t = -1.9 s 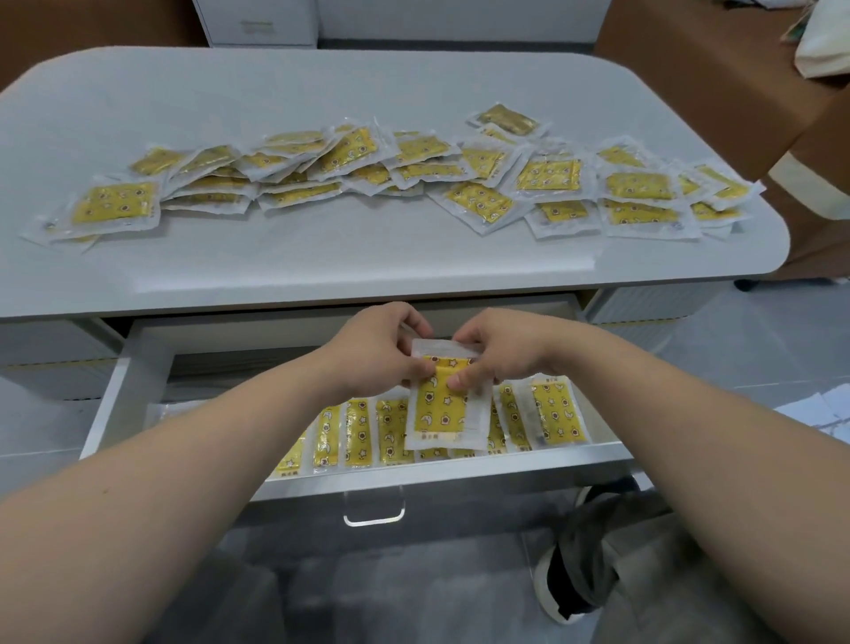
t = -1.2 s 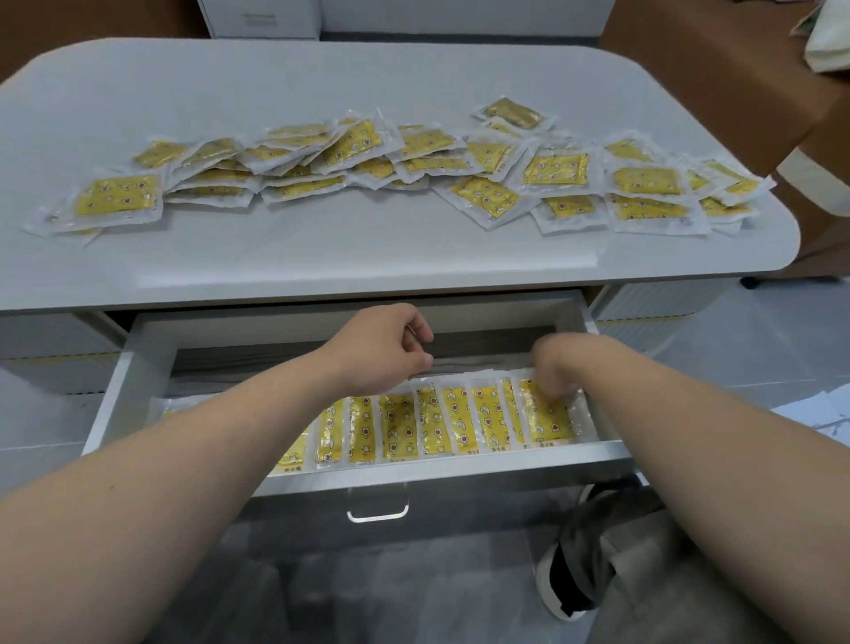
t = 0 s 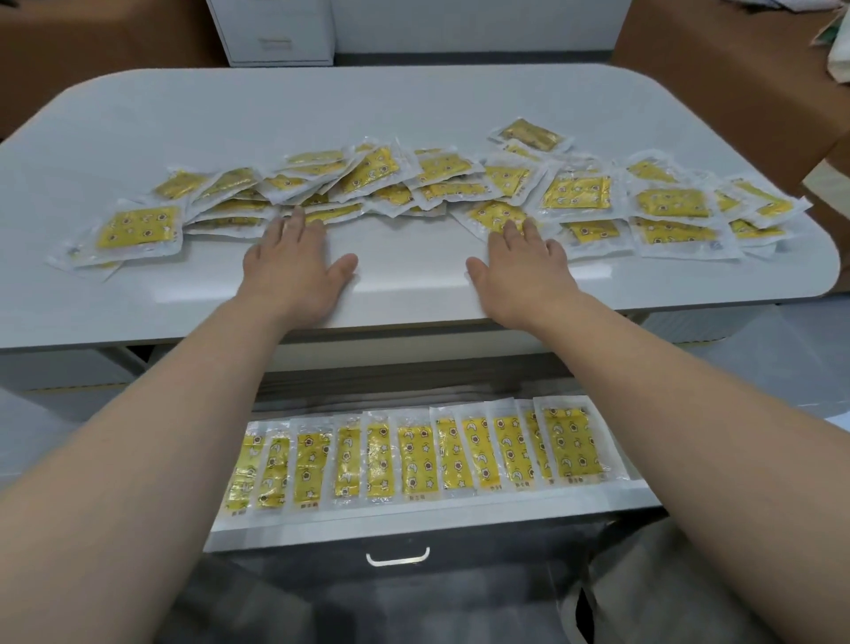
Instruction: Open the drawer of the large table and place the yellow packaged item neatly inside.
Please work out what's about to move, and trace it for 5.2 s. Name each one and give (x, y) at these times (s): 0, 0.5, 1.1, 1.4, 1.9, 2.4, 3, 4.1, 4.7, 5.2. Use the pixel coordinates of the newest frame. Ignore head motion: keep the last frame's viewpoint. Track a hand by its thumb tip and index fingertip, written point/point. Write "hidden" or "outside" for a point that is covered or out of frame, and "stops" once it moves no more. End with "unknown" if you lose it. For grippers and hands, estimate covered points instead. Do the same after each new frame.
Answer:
yellow packet with white border: (498, 218) (453, 269) (454, 289) (464, 285) (526, 372) (554, 447) (540, 453) (549, 453) stops
yellow packet with white border: (327, 214) (346, 254) (379, 307) (388, 314) (389, 316) (418, 353) (433, 395) (506, 448) stops
left hand: (351, 253)/(314, 222) (379, 284)/(346, 279) (377, 304)/(363, 281) (396, 315)/(364, 262) (400, 320)/(364, 254) (412, 332)/(412, 314) (427, 374)/(436, 356) (430, 392)/(431, 365) (393, 306)/(396, 296) (338, 261)/(329, 242)
right hand: (474, 258)/(498, 230) (470, 292)/(458, 271) (449, 307)/(464, 242) (453, 312)/(470, 234) (531, 361)/(518, 348) (561, 421)/(546, 418) (543, 440)/(537, 383) (505, 444)/(514, 398) (451, 373)/(466, 390) (441, 260)/(452, 259)

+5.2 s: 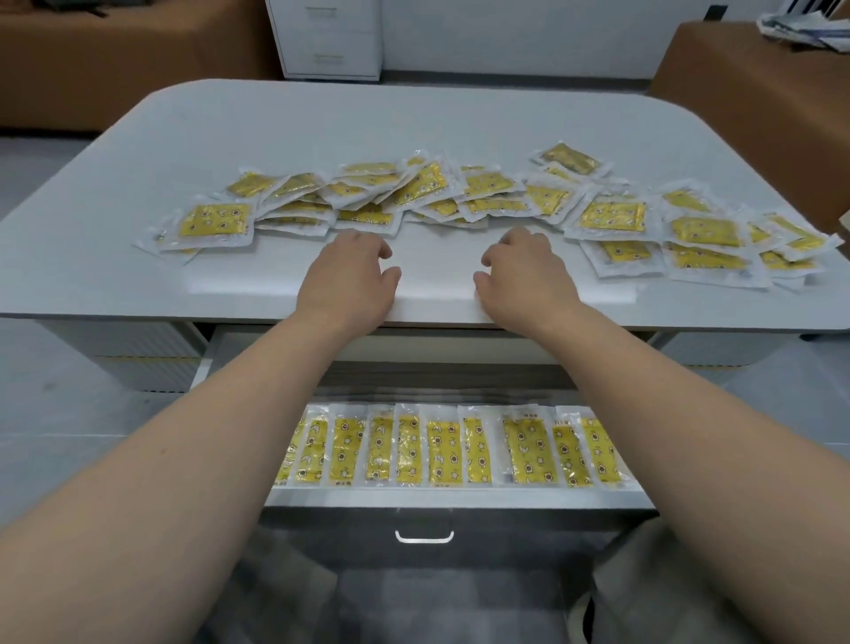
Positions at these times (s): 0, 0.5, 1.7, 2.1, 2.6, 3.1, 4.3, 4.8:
yellow packet with white border: (368, 215) (368, 215) (371, 264) (399, 289) (411, 303) (417, 312) (413, 363) (403, 401)
yellow packet with white border: (498, 204) (498, 204) (487, 235) (484, 284) (483, 296) (483, 300) (503, 406) (486, 447)
left hand: (393, 261)/(384, 244) (366, 245)/(328, 219) (411, 301)/(401, 295) (381, 295)/(396, 257) (412, 286)/(385, 277) (420, 299)/(401, 272) (411, 339)/(408, 340) (394, 369)/(409, 367)
right hand: (484, 267)/(492, 267) (487, 252)/(503, 243) (471, 271)/(489, 266) (493, 277)/(485, 256) (476, 309)/(488, 268) (472, 316)/(483, 255) (503, 413)/(502, 387) (484, 451)/(476, 412)

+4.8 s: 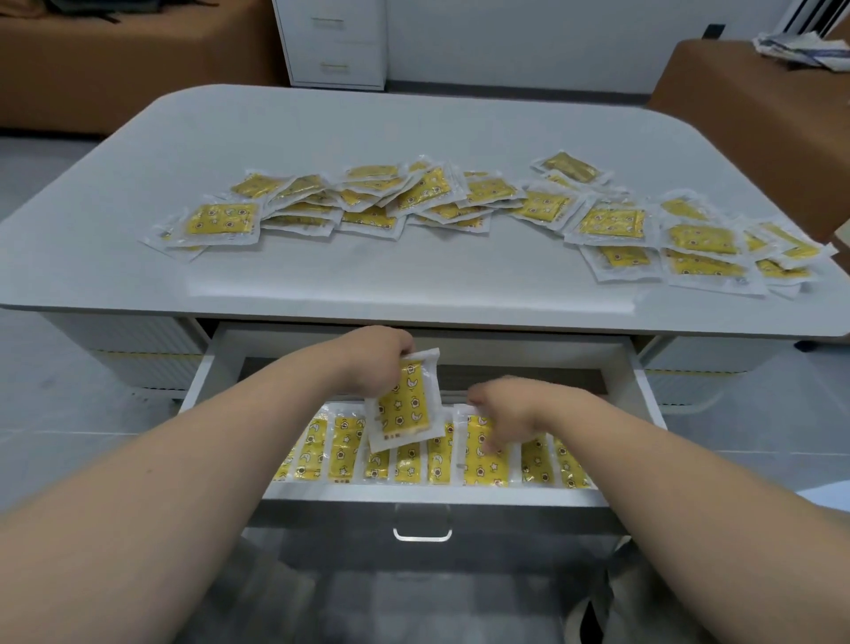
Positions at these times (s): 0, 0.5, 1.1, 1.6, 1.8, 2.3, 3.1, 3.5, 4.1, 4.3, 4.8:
yellow packet with white border: (404, 400) (417, 427) (429, 448) stops
yellow packet with white border: (612, 222) (612, 222) (612, 222) (612, 222) (612, 222) (625, 218) (460, 248) (417, 255) (422, 287) (422, 290) (407, 298)
yellow packet with white border: (703, 239) (703, 239) (703, 239) (703, 239) (703, 239) (693, 240) (545, 261) (514, 257) (537, 269) (538, 279) (532, 261)
yellow packet with white border: (705, 267) (705, 267) (705, 267) (705, 267) (702, 267) (695, 267) (550, 289) (517, 288) (525, 291) stops
bunch of yellow packets: (780, 252) (780, 252) (780, 252) (780, 252) (780, 252) (780, 244) (637, 250) (604, 245) (602, 253) stops
left hand: (396, 367)/(411, 366) (416, 399)/(428, 396) (430, 427)/(427, 404) (514, 384)/(501, 377) (585, 321)/(575, 315) (684, 265)/(677, 219) (513, 280)/(511, 252) (473, 282)/(471, 246) (432, 299)/(409, 294) (414, 300)/(406, 280) (404, 296)/(387, 281)
right hand: (483, 452)/(475, 414) (495, 452)/(488, 393) (486, 401)/(508, 399) (535, 314)/(554, 321) (650, 264)/(674, 276) (733, 231)/(771, 223) (566, 253)/(601, 259) (531, 252)/(568, 254) (556, 270)/(595, 271) (556, 280)/(594, 284) (544, 250)/(547, 260)

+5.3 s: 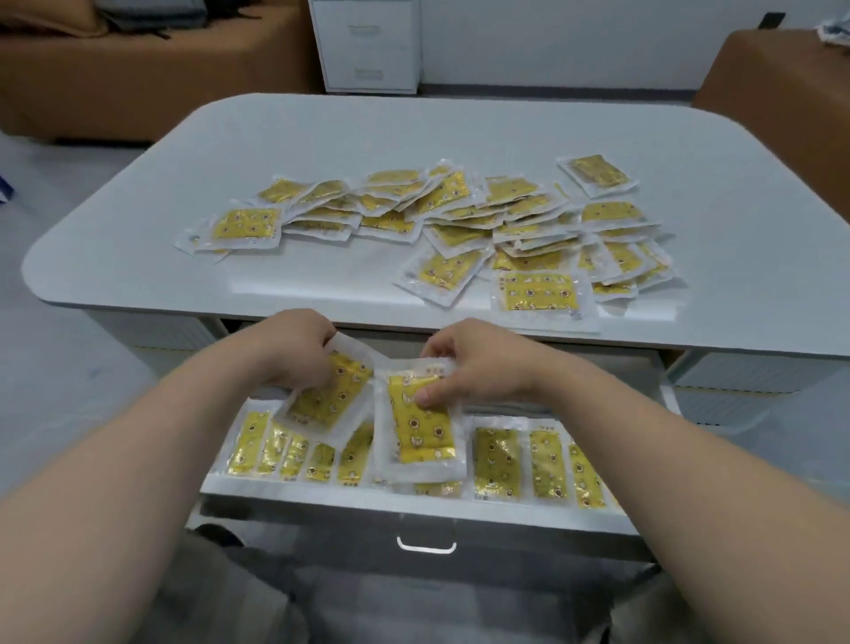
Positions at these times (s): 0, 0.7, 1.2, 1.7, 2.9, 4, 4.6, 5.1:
yellow packet with white border: (331, 389) (332, 419) (351, 447) stops
yellow packet with white border: (421, 418) (398, 451) stops
yellow packet with white border: (446, 270) (446, 270) (446, 270) (446, 270) (409, 305) (401, 307) (353, 340) (305, 441)
yellow packet with white border: (541, 293) (541, 293) (541, 293) (541, 293) (489, 311) (482, 318) (419, 342) (422, 396)
left hand: (327, 378)/(329, 371) (329, 405)/(319, 386) (347, 440)/(336, 408) (367, 432)/(367, 393) (410, 281)/(372, 295) (416, 305)/(373, 281) (346, 337)/(350, 327) (303, 437)/(315, 418)
right hand: (412, 400)/(419, 382) (407, 435)/(418, 400) (419, 412)/(424, 400) (425, 403)/(432, 395) (511, 316)/(487, 291) (469, 321)/(506, 283) (427, 333)/(434, 285) (407, 376)/(422, 364)

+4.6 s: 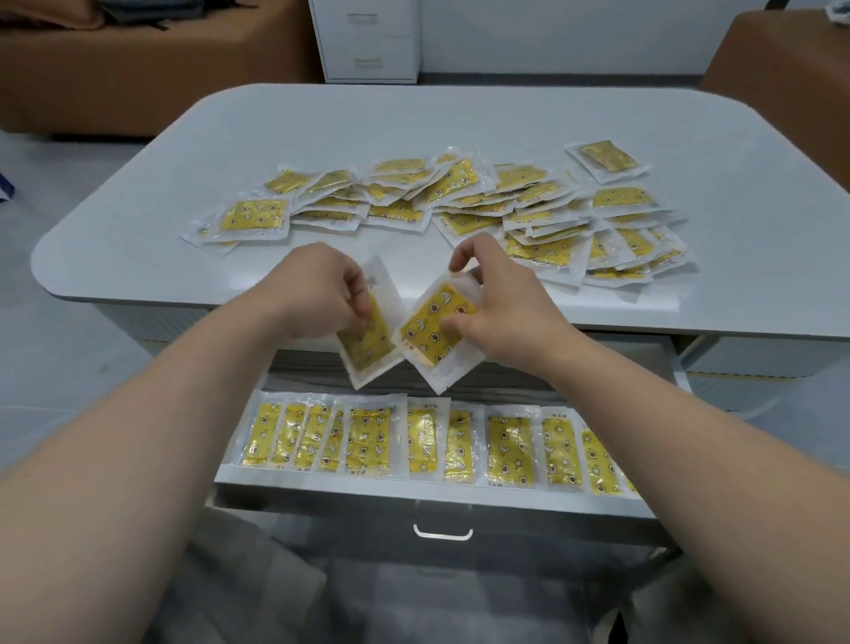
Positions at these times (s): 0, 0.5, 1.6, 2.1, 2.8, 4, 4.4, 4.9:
yellow packet with white border: (368, 328) (320, 430) (326, 437) stops
yellow packet with white border: (438, 328) (440, 382) (405, 391) (292, 417) (289, 436) (295, 433) stops
yellow packet with white border: (545, 251) (545, 251) (545, 251) (545, 251) (545, 251) (426, 292) (421, 288) (343, 386)
left hand: (361, 325)/(364, 315) (318, 427)/(329, 408) (392, 388)/(389, 362) (277, 409)/(268, 394) (309, 417)/(284, 408) (400, 282)/(420, 255) (428, 311)/(423, 237) (342, 370)/(360, 340)
right hand: (443, 320)/(450, 271) (422, 364)/(437, 352) (397, 366)/(412, 356) (408, 358)/(412, 355) (419, 340)/(423, 342) (464, 314)/(446, 315) (475, 297)/(452, 297) (450, 332)/(428, 333)

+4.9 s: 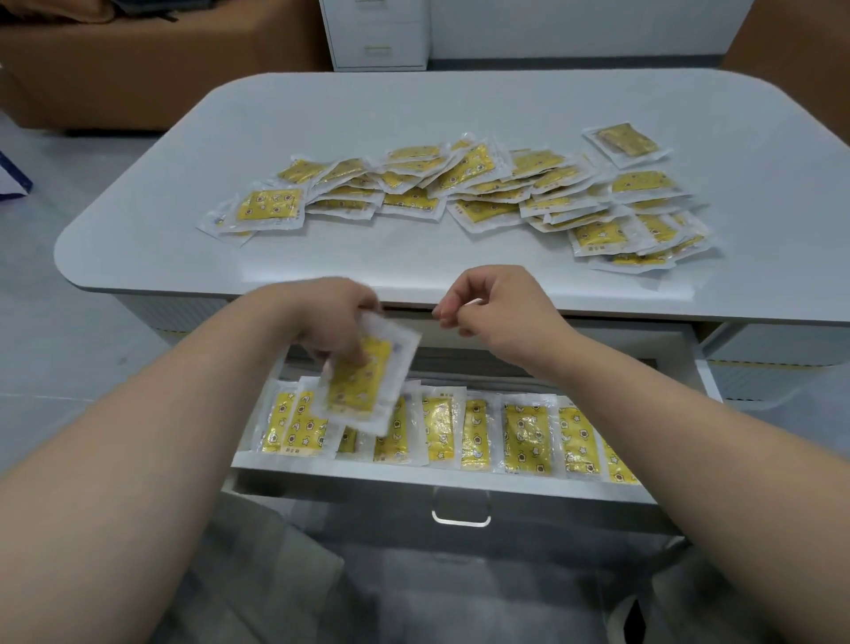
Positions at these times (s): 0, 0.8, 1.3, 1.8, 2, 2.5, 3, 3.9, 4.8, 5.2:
yellow packet with white border: (364, 373) (288, 420) stops
yellow packet with white border: (270, 204) (270, 204) (270, 204) (270, 204) (267, 202) (300, 268) (381, 298) (369, 305) (323, 414) (323, 416)
yellow packet with white border: (487, 211) (487, 211) (487, 211) (487, 211) (484, 211) (472, 262) (498, 283) (467, 299) (443, 310) (431, 341)
left hand: (360, 358)/(377, 328) (284, 385)/(293, 376) (387, 361)/(371, 356) (331, 241)/(293, 237) (340, 239)/(300, 230) (388, 263)/(358, 286) (362, 284)/(392, 258) (378, 297)/(365, 279) (332, 398)/(339, 378) (338, 401)/(338, 363)
right hand: (468, 319)/(446, 321) (454, 340)/(431, 349) (476, 292)/(453, 297) (458, 252)/(480, 255) (461, 246)/(479, 237) (488, 273)/(473, 273) (503, 283)/(521, 269) (481, 308)/(506, 246) (457, 338)/(451, 302) (447, 341)/(443, 336)

